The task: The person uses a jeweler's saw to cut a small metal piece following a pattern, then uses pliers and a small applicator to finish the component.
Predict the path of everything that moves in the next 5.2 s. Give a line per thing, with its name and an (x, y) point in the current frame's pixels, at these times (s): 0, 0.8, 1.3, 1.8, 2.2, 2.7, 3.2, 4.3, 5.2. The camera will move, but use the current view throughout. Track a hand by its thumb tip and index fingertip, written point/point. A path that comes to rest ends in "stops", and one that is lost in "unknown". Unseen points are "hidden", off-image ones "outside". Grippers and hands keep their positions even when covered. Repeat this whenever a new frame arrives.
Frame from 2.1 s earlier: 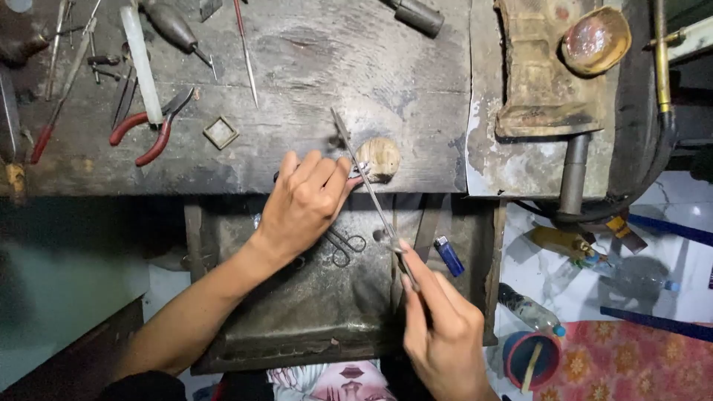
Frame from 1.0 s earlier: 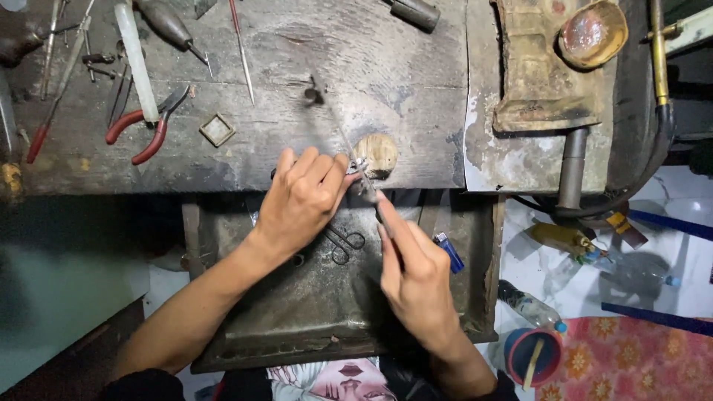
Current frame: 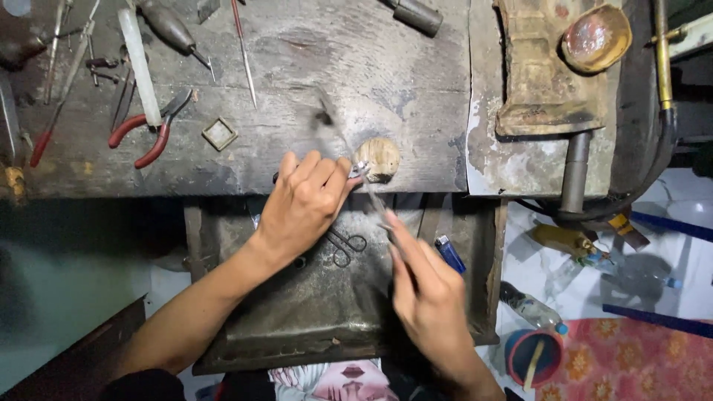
jeweler's saw: (365, 182) (376, 194) (368, 192) (373, 196) (362, 171) (369, 197) (377, 202) (367, 193) (370, 203)
right hand: (393, 255)/(389, 217) (398, 267)/(397, 236) (399, 268)/(392, 226) (396, 271)/(396, 233) (392, 252)/(388, 213) (405, 274)/(398, 229) (404, 284)/(403, 241) (399, 275)/(392, 225) (399, 277)/(394, 240)

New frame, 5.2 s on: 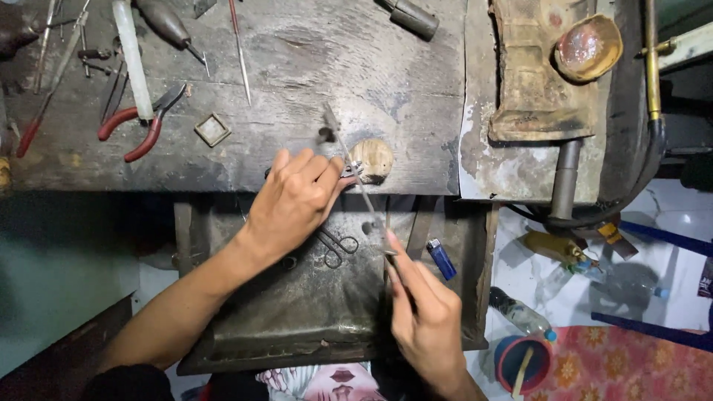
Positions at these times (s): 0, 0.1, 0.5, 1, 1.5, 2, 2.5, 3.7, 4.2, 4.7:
jeweler's saw: (368, 200) (362, 188) (369, 206) (438, 169) (436, 148) stops
dark-handled pliers: (346, 172) (345, 171) (345, 169) (333, 186) (346, 223) (354, 239) (365, 251) (363, 248) (362, 251) (359, 244)
small silver metal piece: (358, 167) (358, 166) (356, 165) (353, 174) (370, 208) (376, 230) (383, 238) (388, 235) (381, 237) (376, 230)
left hand: (352, 181)/(334, 167) (352, 179)/(335, 168) (348, 180)/(337, 160) (347, 197)/(321, 203) (364, 241)/(354, 224) (369, 259)/(338, 254) (371, 264)/(352, 255) (363, 264)/(364, 247) (362, 271)/(360, 250) (360, 261)/(354, 249)
right hand: (394, 275)/(390, 238) (388, 257)/(384, 224) (401, 281)/(398, 249) (464, 224)/(473, 205) (463, 201)/(470, 178) (475, 199)/(482, 183) (382, 254)/(393, 230) (393, 228)/(393, 228) (387, 233)/(383, 229) (375, 234)/(378, 226)

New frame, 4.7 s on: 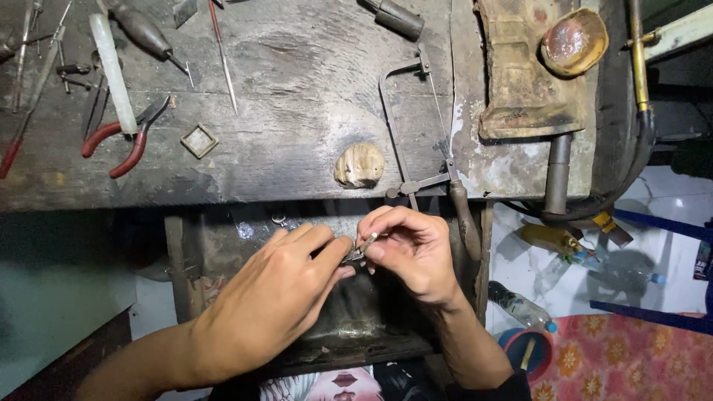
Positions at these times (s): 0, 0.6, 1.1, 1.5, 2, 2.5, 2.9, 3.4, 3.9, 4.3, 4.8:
jeweler's saw: (427, 151) (427, 151) (427, 151) (427, 151) (427, 151) (487, 185) (377, 203) (405, 208) (446, 205) (442, 209) (424, 165)
dark-handled pliers: (351, 257) (346, 235) (345, 228) (322, 234) (99, 101) (174, 170) (291, 239) (135, 161) (175, 151) (328, 176) (323, 265)
small silver metal piece: (368, 243) (365, 234) (359, 228) (338, 228) (275, 187) (180, 124) (302, 206) (133, 108) (258, 143) (339, 165) (366, 245)
white wax stick: (114, 74) (114, 74) (114, 74) (114, 74) (114, 74) (214, 136) (330, 233) (163, 115) (144, 113) stops
left hand: (353, 276)/(346, 263) (301, 260)/(333, 239) (317, 235)/(333, 217) (278, 246)/(318, 216) (151, 109)/(91, 90) (221, 173)/(218, 153) (317, 256)/(336, 244) (167, 146)/(151, 162) (214, 133)/(201, 123) (329, 187)/(318, 182) (359, 266)/(358, 257)
right hand: (367, 247)/(369, 238) (367, 233)/(367, 228) (355, 230)/(362, 226) (388, 229)/(387, 221) (452, 211)/(484, 185) (440, 243)/(455, 214) (371, 255)/(377, 231) (389, 271)/(396, 247) (418, 265)/(428, 239) (410, 291)/(442, 253) (381, 263)/(431, 196)

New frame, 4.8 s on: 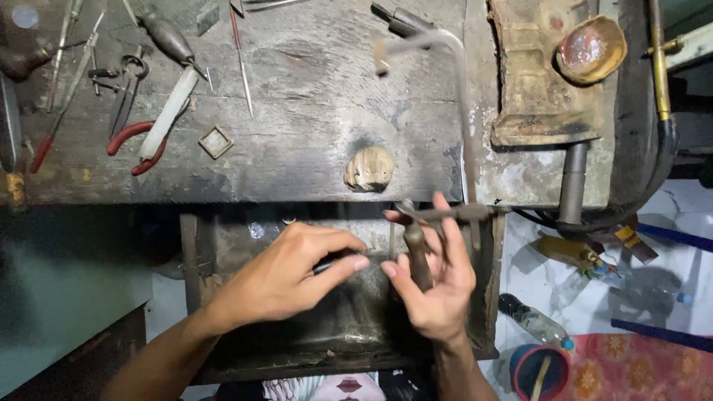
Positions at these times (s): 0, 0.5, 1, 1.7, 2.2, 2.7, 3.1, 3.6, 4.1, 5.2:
jeweler's saw: (432, 167) (407, 169) (403, 171) (424, 199) (370, 210) (364, 199) (351, 201) (356, 192) (354, 189) (368, 226)
dark-handled pliers: (330, 263) (345, 270) (345, 265) (341, 181) (349, 180) stops
small silver metal piece: (373, 245) (380, 255) (379, 253) (353, 174) (359, 175) stops
left hand: (365, 265)/(365, 257) (364, 281)/(367, 269) (366, 275)/(369, 264) (346, 194)/(328, 190) (347, 191)/(336, 182) (343, 188)/(335, 175) (331, 190)/(333, 174) (338, 180)/(332, 178) (325, 188)/(335, 173) (328, 187)/(334, 172)
right hand: (388, 263)/(440, 199) (384, 269)/(424, 202) (382, 273)/(421, 208) (414, 284)/(453, 240) (392, 282)/(397, 252) (387, 273)/(388, 243) (379, 261)/(384, 238) (384, 262)/(383, 236) (383, 259)/(379, 232) (393, 303)/(395, 266)

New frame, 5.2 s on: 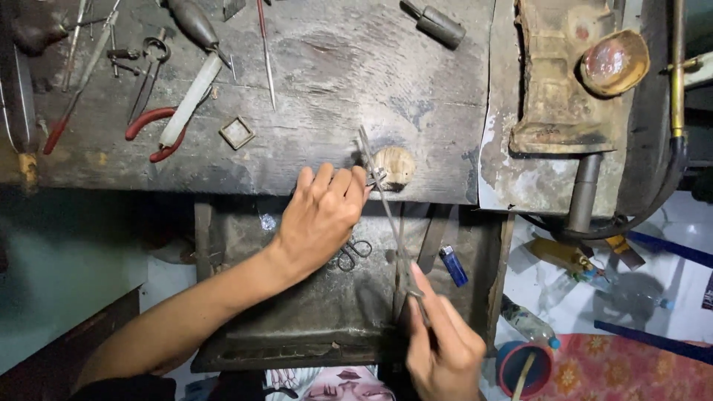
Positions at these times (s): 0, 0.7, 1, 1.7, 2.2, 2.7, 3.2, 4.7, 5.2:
jeweler's saw: (394, 228) (395, 225) (389, 227) (390, 227) (374, 197) (384, 214) (378, 212) (367, 184) (387, 223)
left hand: (345, 184)/(353, 169) (346, 186)/(358, 168) (356, 183)/(353, 169) (357, 185)/(356, 169) (347, 183)/(353, 167) (361, 186)/(355, 170) (342, 185)/(351, 170) (343, 185)/(350, 169) (360, 187)/(354, 170)
right hand: (410, 303)/(415, 268) (414, 300)/(418, 266) (414, 301)/(413, 268) (414, 296)/(416, 263) (400, 254)/(400, 228) (407, 276)/(405, 244) (406, 271)/(405, 239) (397, 246)/(395, 212) (416, 295)/(413, 257)

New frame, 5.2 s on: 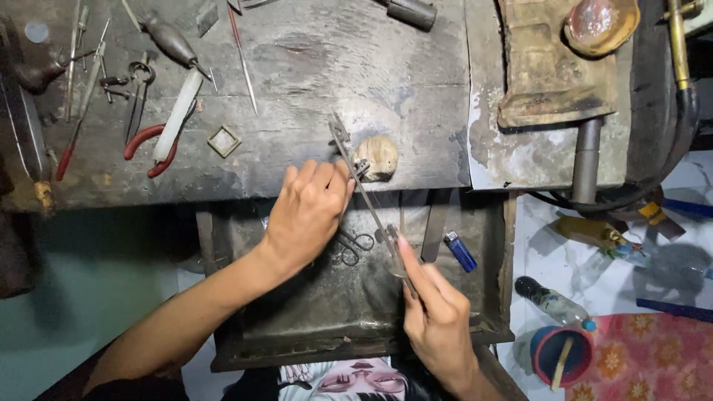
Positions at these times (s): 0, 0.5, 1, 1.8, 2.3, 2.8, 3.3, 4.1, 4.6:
jeweler's saw: (373, 212) (349, 174) (373, 208) (439, 141) (439, 141) (439, 141) (439, 141) (363, 177) (361, 169)
dark-handled pliers: (358, 170) (354, 170) (357, 169) (353, 225) (368, 245) (374, 234) (340, 167) (352, 168) (353, 169)
small silver metal piece: (364, 165) (360, 162) (362, 164) (374, 212) (384, 236) (383, 224) (356, 161) (363, 162) (363, 164)
left hand: (348, 180)/(340, 163) (342, 175)/(332, 179) (350, 182)/(337, 169) (358, 233)/(351, 238) (360, 255)/(359, 256) (373, 247)/(358, 251) (353, 179)/(322, 175) (350, 172)/(323, 183) (324, 177)/(324, 182)
right hand: (413, 282)/(403, 244) (391, 235)/(378, 198) (405, 267)/(397, 237) (416, 229)/(445, 189) (383, 250)/(385, 223) (377, 242)/(384, 201) (481, 201)/(508, 173) (393, 245)/(390, 218) (387, 234)/(383, 208)

